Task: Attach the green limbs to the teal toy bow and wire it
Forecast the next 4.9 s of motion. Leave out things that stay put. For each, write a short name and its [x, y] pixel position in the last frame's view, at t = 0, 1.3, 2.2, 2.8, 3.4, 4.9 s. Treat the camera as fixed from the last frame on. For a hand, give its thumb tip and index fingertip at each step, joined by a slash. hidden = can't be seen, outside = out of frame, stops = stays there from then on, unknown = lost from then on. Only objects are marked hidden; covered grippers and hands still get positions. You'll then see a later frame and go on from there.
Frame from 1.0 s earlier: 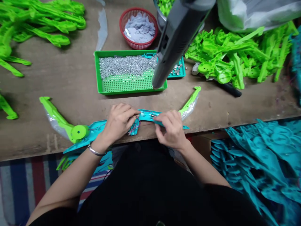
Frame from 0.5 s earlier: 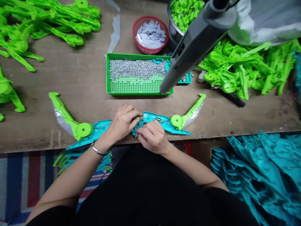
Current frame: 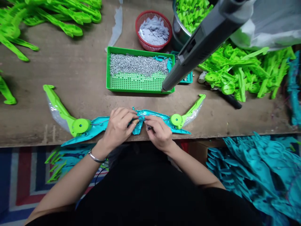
teal toy bow body: [141, 117] [138, 116] [143, 116] [147, 116] [147, 116] [142, 115]
left hand: [138, 120]/[138, 119] [140, 121]/[143, 120] [140, 117]/[144, 117] [142, 116]/[143, 113] [143, 116]/[143, 115] [142, 120]/[146, 118]
right hand: [149, 125]/[143, 123] [146, 118]/[145, 110] [146, 108]/[145, 101] [156, 117]/[154, 116] [157, 118]/[156, 120] [154, 113]/[149, 114]

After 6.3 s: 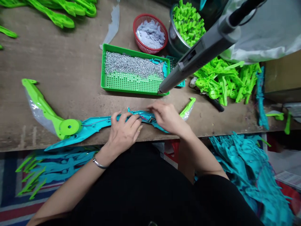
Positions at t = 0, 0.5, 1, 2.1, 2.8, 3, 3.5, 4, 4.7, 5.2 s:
teal toy bow body: [139, 116] [139, 116] [137, 116] [133, 118] [133, 118] [133, 118] [134, 117] [128, 118] [134, 117] [141, 114]
left hand: [140, 126]/[142, 120] [139, 126]/[145, 117] [139, 129]/[141, 118] [138, 129]/[139, 119] [139, 128]/[139, 119] [139, 128]/[139, 119] [139, 129]/[139, 119] [144, 135]/[143, 124] [136, 131]/[146, 121] [139, 128]/[152, 119]
right hand: [153, 110]/[146, 110] [150, 121]/[147, 118] [146, 115]/[145, 118] [139, 113]/[138, 114] [140, 112]/[139, 114] [141, 112]/[138, 112] [139, 115]/[142, 116] [140, 115]/[141, 115] [163, 107]/[160, 108] [194, 113]/[196, 107]

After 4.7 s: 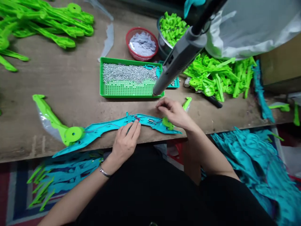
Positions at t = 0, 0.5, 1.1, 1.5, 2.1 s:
teal toy bow body: [132, 120] [138, 117] [103, 125] [115, 121] [124, 121]
green limb with clear blade: [52, 122] [52, 122] [52, 122] [61, 109] [59, 114]
green limb with clear blade: [186, 105] [183, 115] [183, 109] stops
left hand: [135, 134]/[143, 122] [137, 130]/[149, 120] [139, 133]/[145, 125] stops
right hand: [159, 108]/[156, 109] [190, 111]/[191, 106] [98, 132]/[88, 132] [71, 121]/[55, 127] [84, 123]/[78, 128]

